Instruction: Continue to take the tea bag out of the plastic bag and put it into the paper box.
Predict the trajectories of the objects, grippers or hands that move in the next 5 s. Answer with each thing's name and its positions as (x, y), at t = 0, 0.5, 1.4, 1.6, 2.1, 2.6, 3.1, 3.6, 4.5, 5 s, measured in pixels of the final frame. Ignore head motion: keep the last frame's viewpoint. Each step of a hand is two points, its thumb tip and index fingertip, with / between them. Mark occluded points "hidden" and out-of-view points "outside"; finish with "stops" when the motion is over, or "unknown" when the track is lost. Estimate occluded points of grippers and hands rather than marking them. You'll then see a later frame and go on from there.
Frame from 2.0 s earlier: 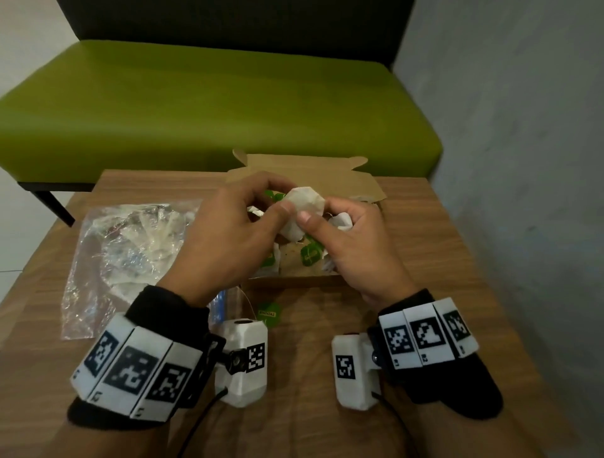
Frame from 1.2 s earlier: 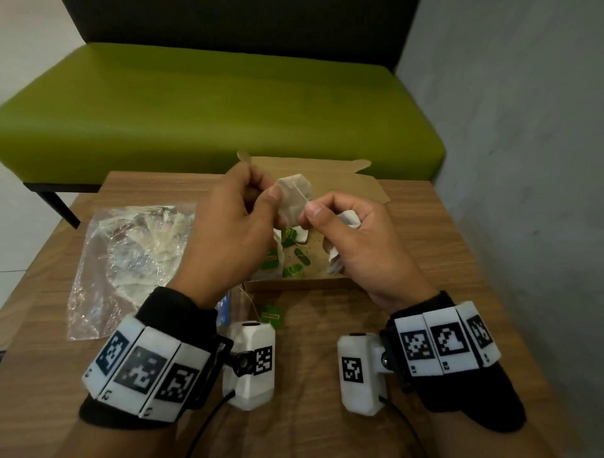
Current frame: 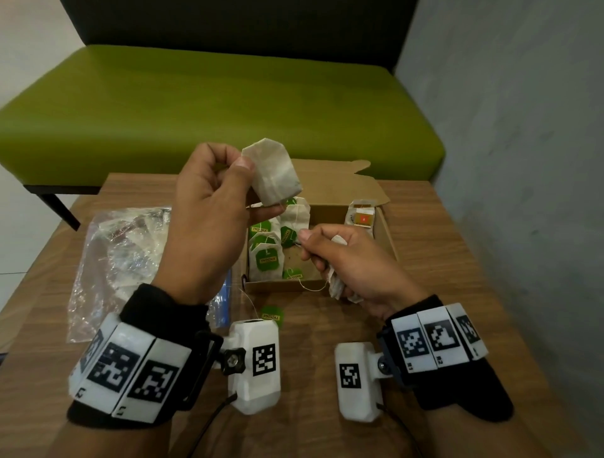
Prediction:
white tea bag with green tag: (273, 171) (297, 212) (296, 225) (291, 228) (294, 213) (290, 206) (295, 209) (298, 224) stops
bunch of white tea bags: (340, 269) (349, 258) (350, 248) (342, 246) (345, 236) (345, 234) (346, 233) (343, 247) (327, 236) (328, 236)
left hand: (245, 156)/(251, 166) (290, 179)/(293, 185) (308, 193)/(304, 213) (299, 186)/(305, 207) (286, 187)/(298, 195) (280, 188)/(288, 182) (285, 191)/(290, 182) (291, 198)/(290, 190) (258, 237)/(247, 224) (261, 235)/(247, 223)
right hand: (302, 229)/(303, 258) (322, 196)/(324, 221) (316, 203)/(309, 199) (304, 207)/(310, 208) (311, 200)/(319, 199) (311, 197)/(321, 198) (311, 204)/(322, 201) (304, 221)/(311, 227) (299, 226)/(307, 231) (299, 222)/(307, 226)

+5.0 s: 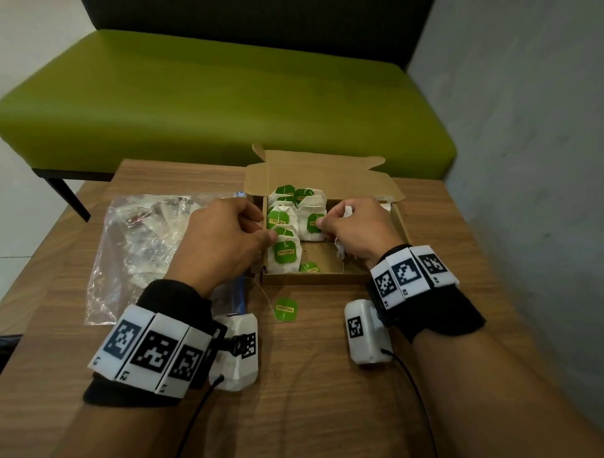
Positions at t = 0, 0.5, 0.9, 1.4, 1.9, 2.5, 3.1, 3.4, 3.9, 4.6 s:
white tea bag with green tag: hidden (360, 201) (343, 196) (339, 201) (347, 182) (352, 187) (310, 198) (328, 188) (294, 185) (319, 219)
bunch of white tea bags: (343, 231) (360, 235) (358, 253) (369, 241) (371, 251) (355, 257) (345, 248) (346, 265) (341, 271) (361, 236)
left hand: (278, 227)/(263, 214) (369, 229)/(353, 216) (332, 187)/(334, 201) (325, 198)/(337, 200) (325, 165)/(325, 180) (341, 178)/(337, 171) (303, 183)/(306, 177) (321, 162)/(324, 162) (286, 163)/(289, 161) (312, 196)/(321, 200)
right hand: (314, 215)/(322, 220) (377, 155)/(334, 184) (344, 190)/(332, 204) (338, 204)/(337, 181) (346, 200)/(347, 203) (311, 232)/(309, 230) (311, 225)/(312, 226) (297, 238)/(307, 221) (298, 233)/(306, 250) (317, 211)/(327, 243)

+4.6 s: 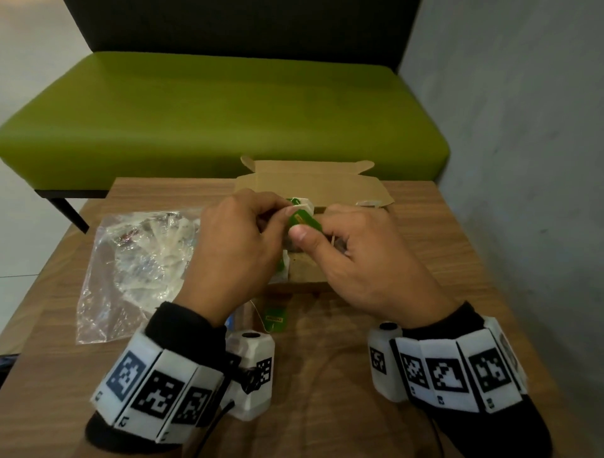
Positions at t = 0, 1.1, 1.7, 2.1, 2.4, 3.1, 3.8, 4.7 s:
white tea bag with green tag: (293, 231) (310, 243) (300, 235) (305, 229) (317, 230) (297, 245) (290, 251) (290, 251)
bunch of white tea bags: (338, 246) (337, 250) (339, 267) (336, 266) (335, 264) (331, 244) (327, 228) (340, 233)
left hand: (292, 206)/(302, 210) (317, 223)/(317, 229) (308, 204)/(297, 211) (312, 198)/(305, 207) (313, 200)/(320, 193) (280, 230)/(275, 232) (284, 219)/(278, 219) (307, 217)/(303, 224)
right hand: (294, 222)/(305, 253) (314, 204)/(330, 192) (315, 217)/(305, 212) (314, 203)/(311, 211) (315, 198)/(310, 208) (311, 226)/(298, 225) (314, 169)/(316, 188) (317, 186)/(311, 188)

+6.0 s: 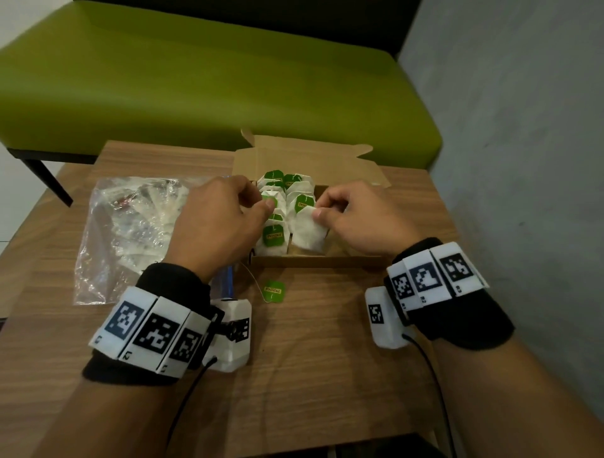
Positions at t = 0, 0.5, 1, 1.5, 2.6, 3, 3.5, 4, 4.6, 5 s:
white tea bag with green tag: hidden hidden (299, 212) (314, 230) (276, 182) (274, 176) (282, 175) (278, 177) (286, 176) (300, 195)
white tea bag with green tag: hidden hidden hidden hidden (321, 179) (344, 175) (343, 170) (346, 170) (337, 176) (339, 202)
bunch of white tea bags: hidden hidden (327, 221) (331, 239) hidden hidden hidden hidden hidden hidden
left hand: (273, 193)/(264, 198) (274, 195)/(263, 201) (327, 216)/(327, 190) (316, 219)/(314, 221) (292, 180)/(280, 170) (279, 188)/(282, 177) (282, 161)/(286, 171) (270, 156)/(285, 167) (279, 158)/(293, 174) (282, 175)/(285, 189)
right hand: (310, 210)/(312, 219) (298, 207)/(307, 211) (348, 125)/(282, 158) (315, 138)/(265, 186) (298, 182)/(298, 177) (333, 170)/(331, 166) (296, 157)/(307, 168) (311, 158)/(309, 164) (301, 170)/(303, 175) (310, 196)/(311, 207)

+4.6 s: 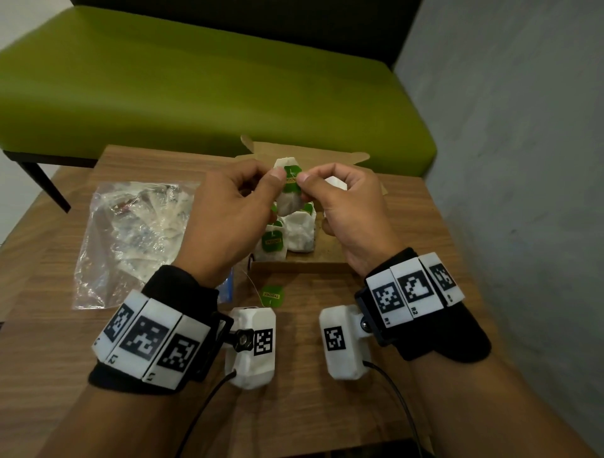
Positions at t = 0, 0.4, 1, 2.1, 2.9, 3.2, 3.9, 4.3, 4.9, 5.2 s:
white tea bag with green tag: (288, 185) (302, 205) (302, 241) (298, 248) stops
white tea bag with green tag: (336, 184) (337, 209) (329, 231) (296, 209) (257, 179) (271, 189) (283, 178) (263, 181) (276, 204) (285, 209)
left hand: (280, 167)/(293, 182) (282, 182)/(284, 196) (267, 222)/(257, 214) (294, 193)/(292, 197) (248, 161)/(252, 162) (261, 169)/(270, 169) (280, 170)/(283, 177) (260, 163)/(258, 169) (280, 188)/(279, 204) (281, 185)/(275, 214)
right hand: (300, 178)/(303, 183) (309, 203)/(310, 214) (301, 234)/(313, 245) (304, 188)/(285, 202) (295, 204)/(285, 209) (299, 196)/(294, 189) (272, 200)/(260, 201) (273, 212)/(269, 221) (295, 199)/(283, 183) (293, 177)/(286, 176)

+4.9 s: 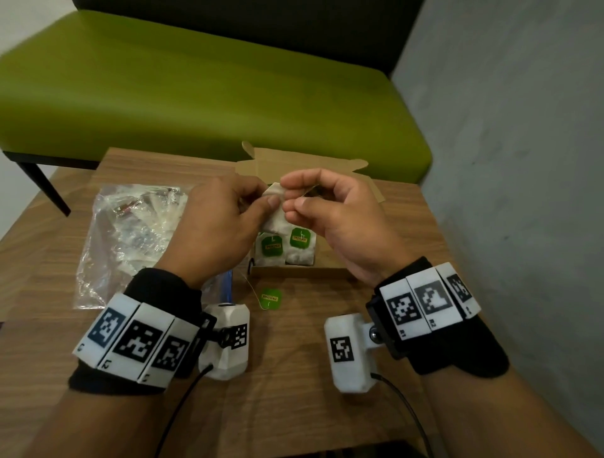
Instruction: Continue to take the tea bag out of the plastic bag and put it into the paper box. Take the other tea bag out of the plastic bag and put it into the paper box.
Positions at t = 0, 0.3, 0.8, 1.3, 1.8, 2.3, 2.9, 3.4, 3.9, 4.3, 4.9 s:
white tea bag with green tag: (277, 208) (285, 213) (286, 210) (276, 201) (280, 205) (280, 209) (278, 199) (280, 205) (304, 246) (299, 249) hidden
left hand: (280, 193)/(279, 208) (281, 190)/(275, 218) (292, 208)/(292, 208) (284, 202)/(284, 200) (295, 210)/(295, 199) (288, 205)/(289, 205) (282, 194)/(292, 193) (282, 193)/(295, 198) (276, 199)/(267, 199) (271, 206)/(261, 209) (184, 171)/(174, 176)
right hand: (295, 204)/(284, 188) (293, 183)/(286, 181) (293, 186)/(298, 180) (298, 184)/(294, 180) (290, 189)/(296, 181) (286, 184)/(283, 183) (296, 187)/(298, 187) (289, 194)/(296, 192) (309, 238)/(311, 238) (307, 243)/(309, 241) (250, 236)/(256, 239)

